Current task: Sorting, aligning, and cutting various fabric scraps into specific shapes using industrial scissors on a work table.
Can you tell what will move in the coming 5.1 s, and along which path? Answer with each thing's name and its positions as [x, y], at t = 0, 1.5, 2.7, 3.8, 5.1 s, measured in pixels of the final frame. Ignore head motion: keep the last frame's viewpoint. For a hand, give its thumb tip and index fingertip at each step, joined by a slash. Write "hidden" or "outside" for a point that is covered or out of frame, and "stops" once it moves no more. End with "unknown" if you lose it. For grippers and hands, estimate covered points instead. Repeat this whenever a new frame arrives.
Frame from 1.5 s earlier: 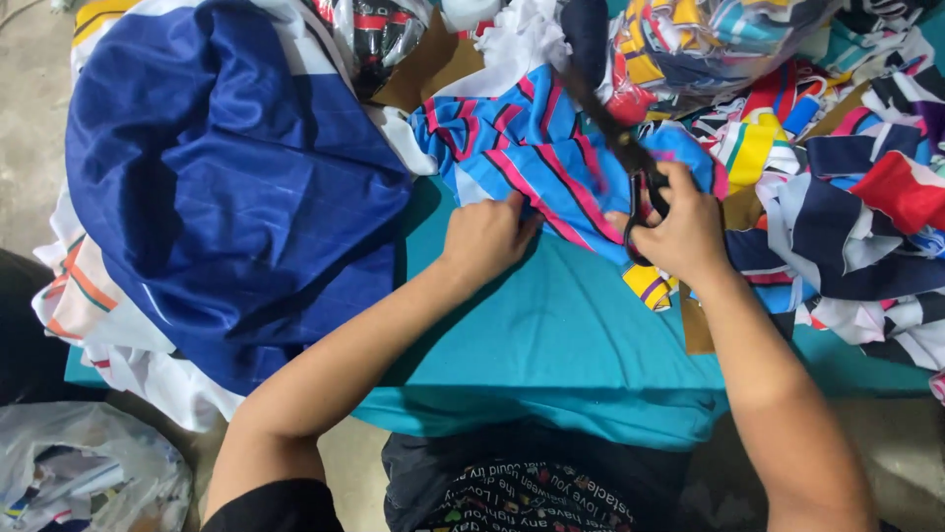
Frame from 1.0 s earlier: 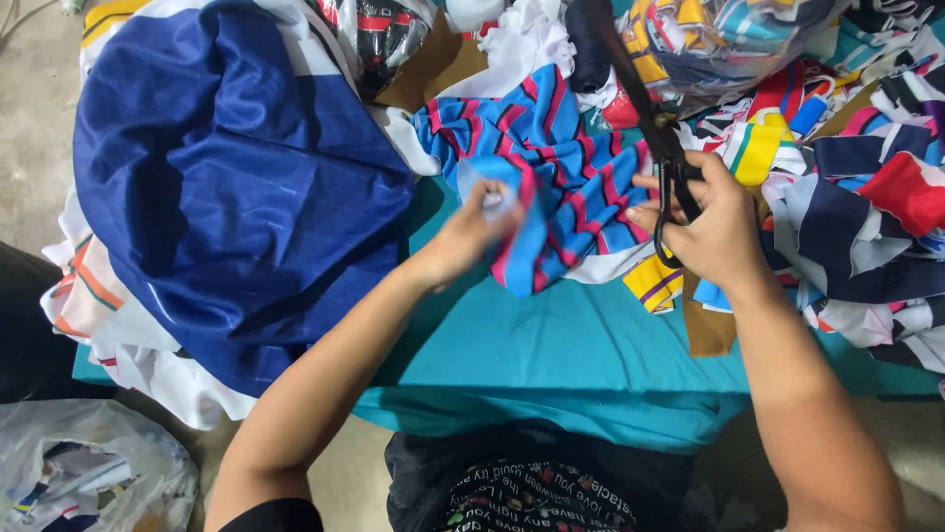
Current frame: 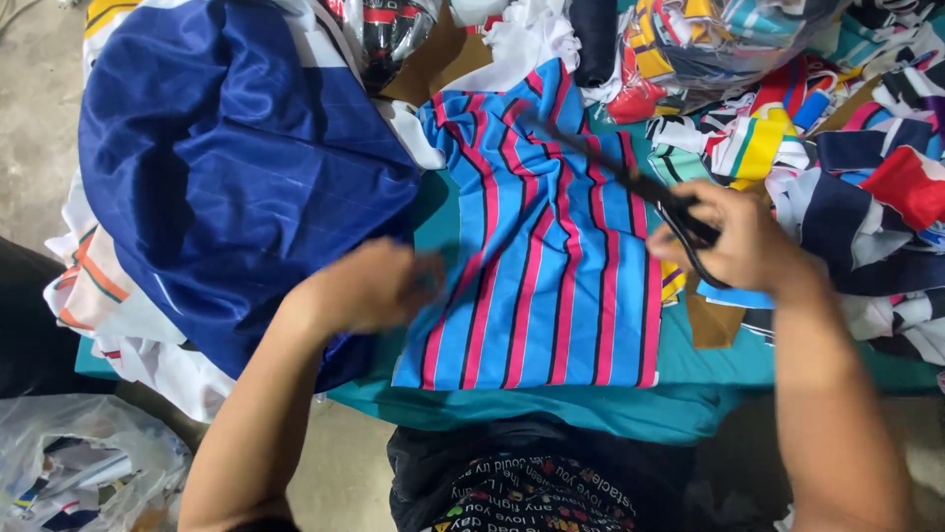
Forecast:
large black tailor's scissors: [638, 183] [681, 134] [712, 133] [668, 163] [653, 188]
blue and pink striped fabric: [539, 236] [550, 207] [545, 198] [557, 169] [548, 168]
left hand: [434, 290]/[432, 294] [516, 91]/[507, 38] [623, 179]/[629, 127] [598, 171]/[594, 151] [518, 304]/[505, 259]
right hand: [661, 260]/[658, 207] [654, 201]/[693, 165] [668, 192]/[710, 158] [633, 219]/[674, 184] [645, 267]/[681, 224]

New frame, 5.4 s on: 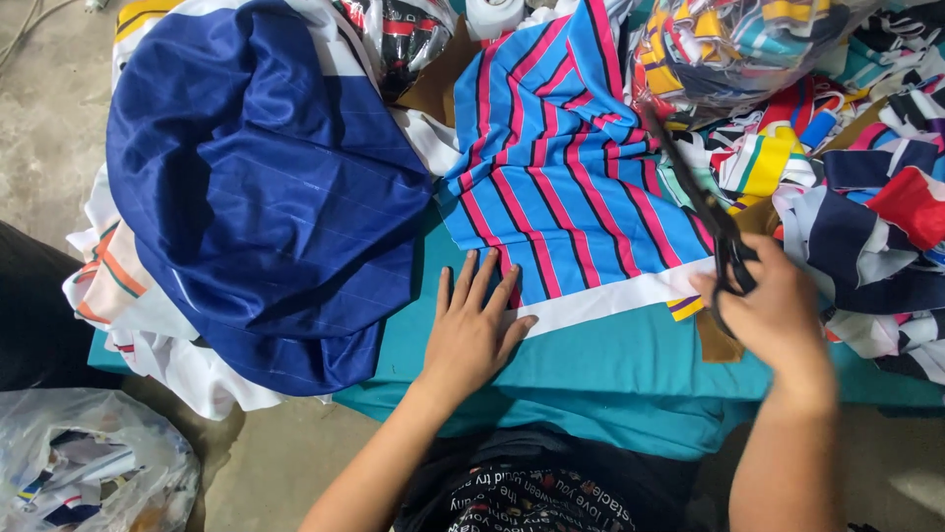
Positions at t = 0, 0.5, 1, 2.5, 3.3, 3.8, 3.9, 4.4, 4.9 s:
large black tailor's scissors: [709, 207] [630, 193] [579, 207] [670, 175] [622, 198] [650, 191] [671, 184] [679, 184] [663, 183]
blue and pink striped fabric: [561, 177] [558, 185] [558, 185] [555, 175] [557, 180] [556, 167] [558, 163] [563, 154] [561, 147]
left hand: [534, 322]/[518, 268] [559, 370]/[563, 353] [607, 372]/[614, 365] [512, 284]/[520, 237] [528, 299]/[554, 283] [552, 250]/[588, 246] [551, 239]/[584, 240] [536, 235]/[573, 191] [544, 236]/[575, 236]
right hand: [693, 285]/[726, 250] [619, 272]/[652, 225] [562, 288]/[585, 237] [659, 241]/[695, 204] [620, 274]/[646, 223] [647, 262]/[685, 219] [662, 255]/[702, 217] [659, 251]/[705, 216] [663, 259]/[700, 211]

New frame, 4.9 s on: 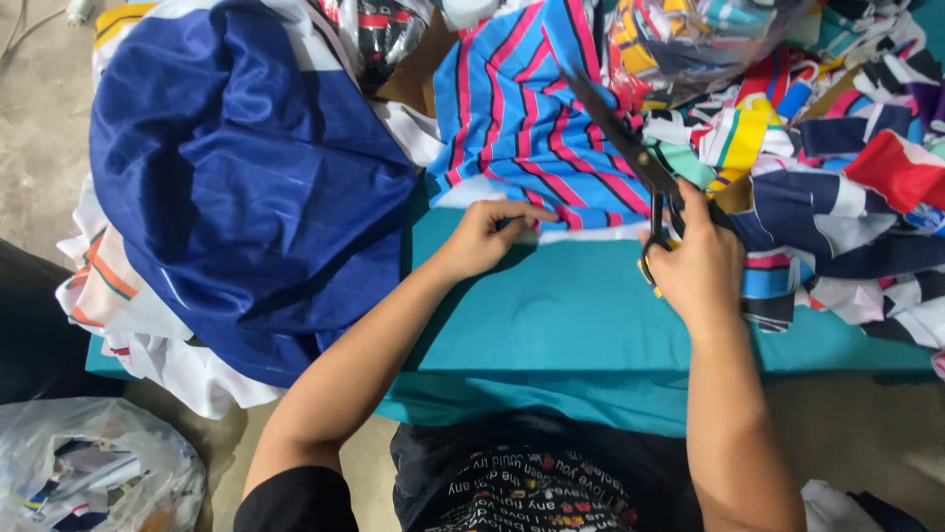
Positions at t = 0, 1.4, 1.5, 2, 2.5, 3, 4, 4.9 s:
large black tailor's scissors: [644, 161] [630, 180] [625, 170] [605, 176] [601, 160] [584, 245] [546, 292] [547, 272]
left hand: [528, 219]/[557, 216] [520, 208]/[555, 213] [522, 201]/[552, 198] [526, 200]/[559, 196] [526, 190]/[544, 154] [520, 164]/[525, 120] [509, 164]/[514, 119] [516, 175]/[520, 120]
right hand: [647, 236]/[681, 187] [637, 254]/[667, 197] [627, 246]/[652, 195] [633, 242]/[642, 208] [603, 225]/[592, 207] [623, 306]/[577, 274] [591, 364]/[543, 321] [582, 357]/[536, 321]

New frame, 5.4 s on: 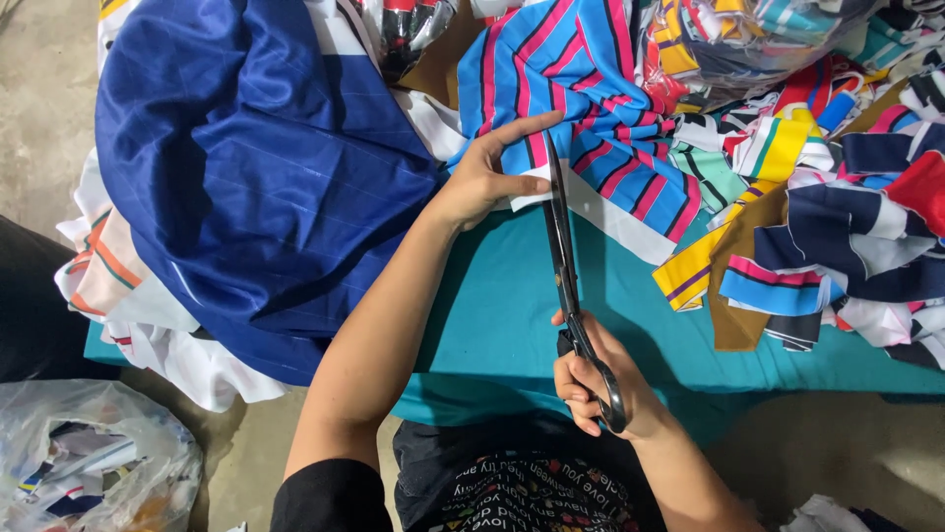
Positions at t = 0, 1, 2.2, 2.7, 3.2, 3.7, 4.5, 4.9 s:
left hand: [550, 187]/[558, 118] [537, 141]/[551, 144] [561, 182]/[562, 120] [558, 193]/[563, 122] [558, 196]/[564, 124] [543, 152]/[555, 130] [558, 188]/[562, 122] [559, 185]/[558, 119]
right hand: [574, 361]/[552, 329] [577, 352]/[559, 322] [582, 356]/[555, 303] [576, 358]/[556, 309] stops

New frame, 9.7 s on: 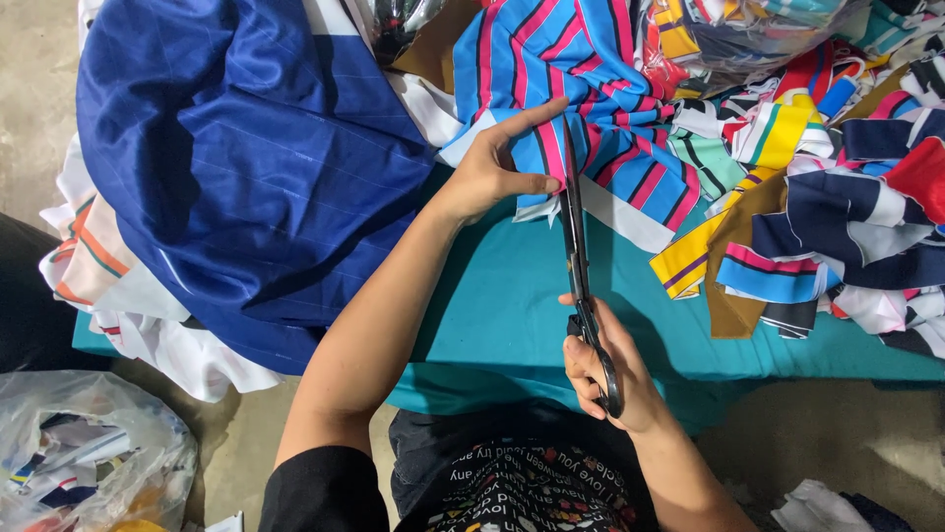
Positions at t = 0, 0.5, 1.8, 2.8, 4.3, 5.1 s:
left hand: [557, 185]/[563, 107] [558, 190]/[566, 109] [552, 157]/[558, 110] [564, 155]/[562, 107] [558, 185]/[559, 98] [538, 132]/[551, 109]
right hand: [568, 345]/[557, 302] [562, 341]/[554, 305] [562, 347]/[551, 307] [569, 344]/[556, 309] [574, 347]/[578, 266] [568, 350]/[579, 273]

